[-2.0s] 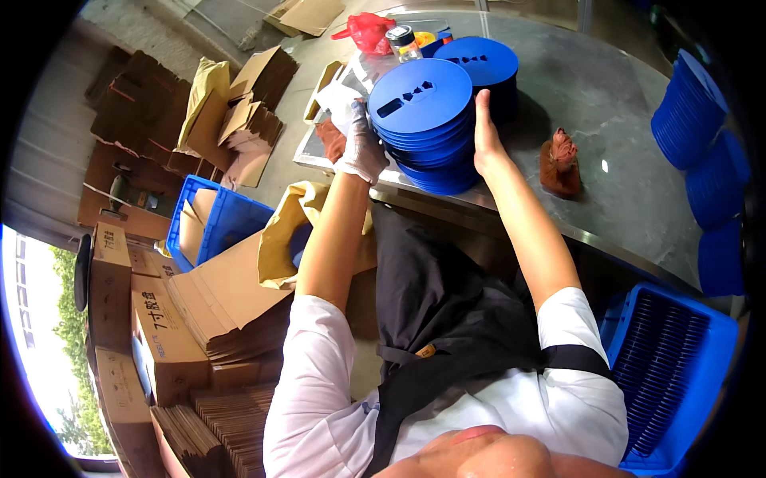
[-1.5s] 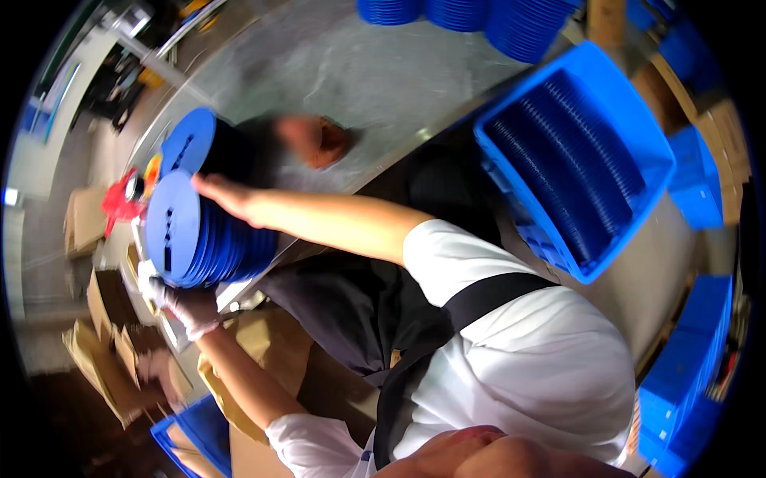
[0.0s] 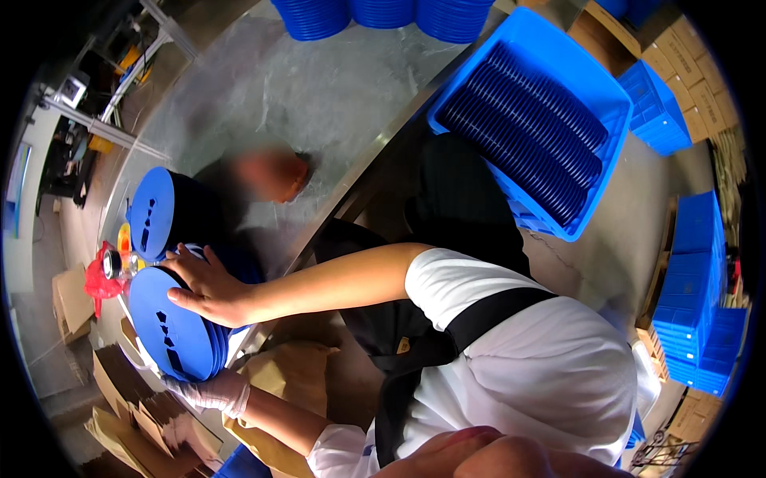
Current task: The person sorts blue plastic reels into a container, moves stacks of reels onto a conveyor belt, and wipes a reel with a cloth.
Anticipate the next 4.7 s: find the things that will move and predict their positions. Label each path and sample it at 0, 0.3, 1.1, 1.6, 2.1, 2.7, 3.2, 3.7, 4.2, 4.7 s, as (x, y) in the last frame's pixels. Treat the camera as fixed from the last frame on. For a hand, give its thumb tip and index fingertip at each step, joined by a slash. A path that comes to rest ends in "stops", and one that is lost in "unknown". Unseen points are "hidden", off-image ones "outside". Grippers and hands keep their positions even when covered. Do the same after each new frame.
small stack of blue reels: (175, 323) (194, 286) (585, 160) (607, 167) (590, 154) (556, 133) (549, 132) (557, 141) (568, 144) (553, 147)
blue plastic reel: hidden hidden hidden hidden hidden (631, 149) (615, 150) (608, 144) hidden hidden
blue plastic reel: hidden hidden hidden hidden hidden hidden hidden hidden (588, 144) (619, 142)
left hand: (170, 371)/(159, 358) (189, 350)/(161, 334) (561, 169)/(558, 153) (588, 179)/(587, 167) (567, 164)/(562, 144) (552, 124)/(557, 117) (545, 123)/(550, 116) (550, 131)/(557, 133) (559, 152)/(554, 136) (565, 144)/(563, 134)
right hand: (170, 297)/(163, 260) (253, 228)/(216, 192) (625, 170)/(623, 155) (642, 165)/(647, 148) (633, 163)/(624, 149) (652, 156)/(649, 161) (631, 141)/(630, 152) (616, 134)/(607, 135) (600, 162)/(598, 156) (646, 156)/(642, 160)

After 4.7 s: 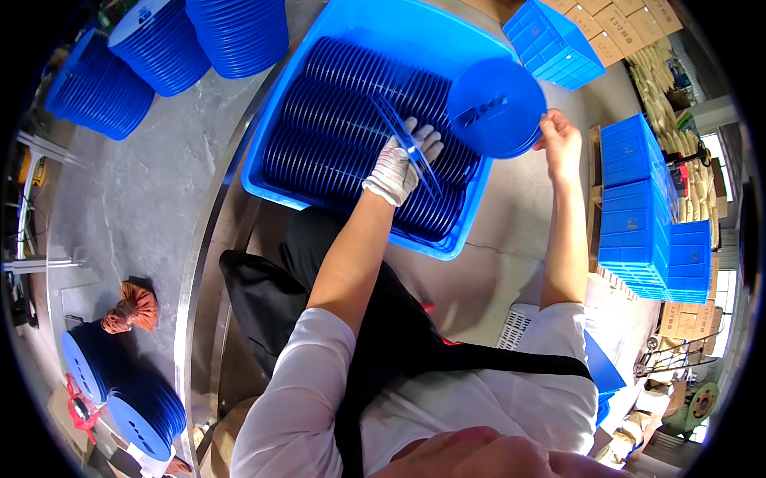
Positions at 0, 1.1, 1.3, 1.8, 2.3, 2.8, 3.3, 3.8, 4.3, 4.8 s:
small stack of blue reels: (405, 143) (420, 126) (421, 127) (418, 129) (419, 127) (421, 125) (422, 126) (419, 129) (408, 134) (401, 135)
blue plastic reel: (496, 108) (498, 102) (496, 105) (513, 111) (509, 111) (511, 111) (500, 108) (497, 125) (489, 120) (487, 123)
right hand: (539, 115)/(533, 122) (503, 74)/(509, 85) (505, 79)/(515, 91) (525, 82)/(535, 96) (518, 80)/(530, 92) (523, 78)/(532, 87) (507, 77)/(517, 87) (506, 97)/(516, 107) (493, 101)/(511, 102) (496, 102)/(509, 97)

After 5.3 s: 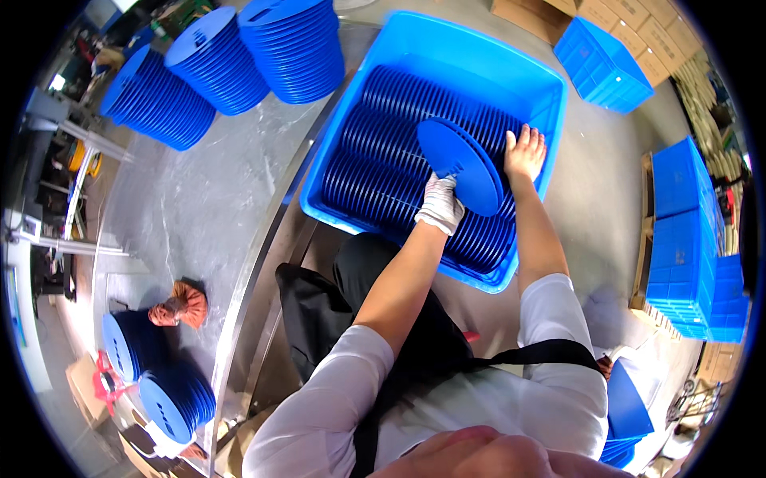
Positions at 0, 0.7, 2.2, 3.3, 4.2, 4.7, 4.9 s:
small stack of blue reels: (460, 166) (210, 322) hidden hidden hidden hidden hidden
stack of blue reels: (176, 400) (176, 400) (185, 404) (428, 50) (408, 49) (413, 59) (409, 64)
left hand: (461, 174)/(454, 157) (224, 349)/(185, 350) (185, 456)/(173, 421) (375, 64)/(413, 56) (373, 78)/(391, 80) (405, 92)/(400, 91) (402, 93)/(389, 89)
right hand: (508, 133)/(529, 127) (260, 301)/(227, 242) (182, 377)/(156, 354) (418, 4)/(440, 24) (400, 9)/(419, 20) (415, 43)/(423, 32) (402, 46)/(411, 38)

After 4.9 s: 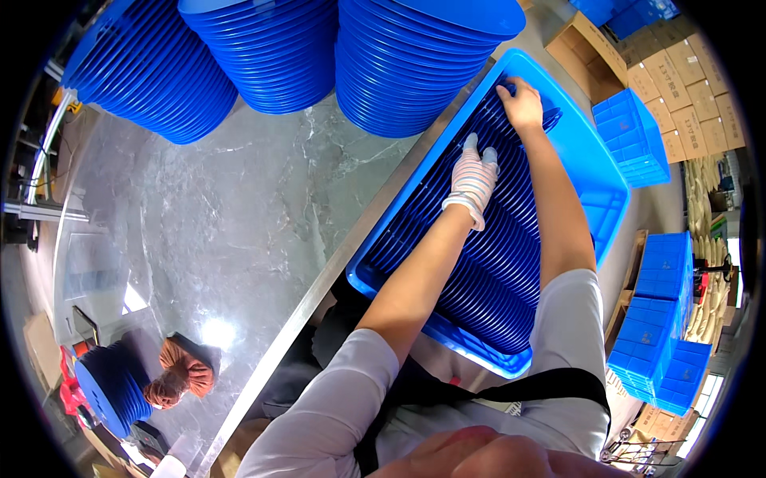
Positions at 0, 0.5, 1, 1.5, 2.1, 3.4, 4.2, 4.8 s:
blue plastic reel: hidden hidden hidden (538, 128) (541, 118) (557, 191) hidden hidden
left hand: (490, 154)/(470, 135) (491, 157)/(469, 144) (490, 159)/(469, 144) (493, 162)/(470, 139) (492, 159)/(467, 138) (493, 161)/(471, 138) (494, 166)/(473, 143) (256, 412)/(227, 382)
right hand: (498, 88)/(507, 80) (510, 84)/(520, 81) (536, 78)/(542, 86) (551, 115)/(552, 128) (561, 95)/(566, 98) (572, 194)/(578, 200) (560, 112)/(569, 114) (395, 285)/(377, 270)

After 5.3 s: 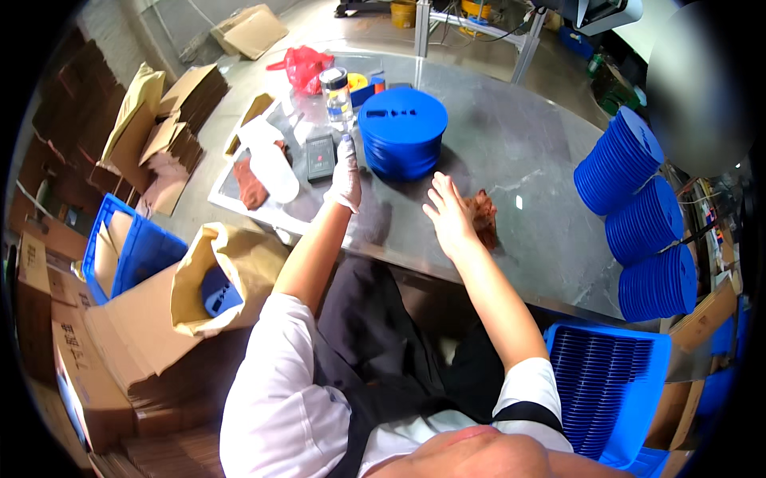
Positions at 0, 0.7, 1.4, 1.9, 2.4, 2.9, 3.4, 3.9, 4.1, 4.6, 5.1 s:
stack of blue reels: (402, 131) (394, 142) (539, 273) (646, 409) (634, 423) (633, 414) (624, 413) (629, 398) (625, 392) hidden hidden
blue plastic reel: hidden hidden hidden hidden hidden hidden hidden hidden (625, 423) (633, 395) (634, 292)
left hand: (340, 143)/(344, 143) (339, 123)/(364, 120) (480, 256)/(507, 227) (645, 373)/(651, 388) (625, 394)/(631, 413) (621, 388)/(626, 408) (613, 392)/(607, 412) (623, 390)/(616, 395) (620, 387)/(614, 393) (626, 368)/(623, 373) (618, 285)/(629, 289)
right hand: (445, 179)/(439, 177) (438, 141)/(433, 131) (583, 321)/(583, 284) (667, 432)/(662, 428) (664, 402)/(654, 420) (659, 391)/(646, 406) (661, 392)/(649, 404) (633, 401)/(638, 402) (630, 392)/(632, 395) (649, 386)/(649, 391) (635, 337)/(635, 332)

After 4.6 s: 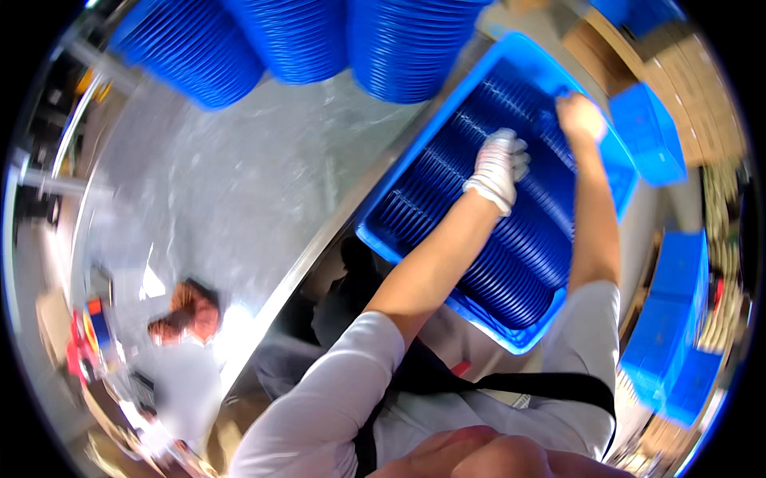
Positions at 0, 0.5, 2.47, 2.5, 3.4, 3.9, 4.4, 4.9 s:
blue plastic reel: (558, 125) (331, 167) (205, 411) (205, 411) (230, 354) (594, 190) (579, 138) (572, 141)
black handheld meter: (144, 390) (144, 390) (192, 384) (192, 383) (137, 342) stops
left hand: (513, 132)/(517, 135) (288, 218)/(334, 155) (209, 426)/(204, 403) (210, 426)/(204, 403) (201, 400)/(206, 340) (282, 250)/(256, 223) (276, 253)/(257, 228) (277, 256)/(256, 230)
right hand: (564, 101)/(571, 102) (465, 135)/(455, 128) (217, 386)/(187, 383) (217, 386)/(188, 383) (277, 336)/(252, 335) (624, 224)/(616, 200) (621, 162)/(601, 141) (612, 157)/(594, 145)

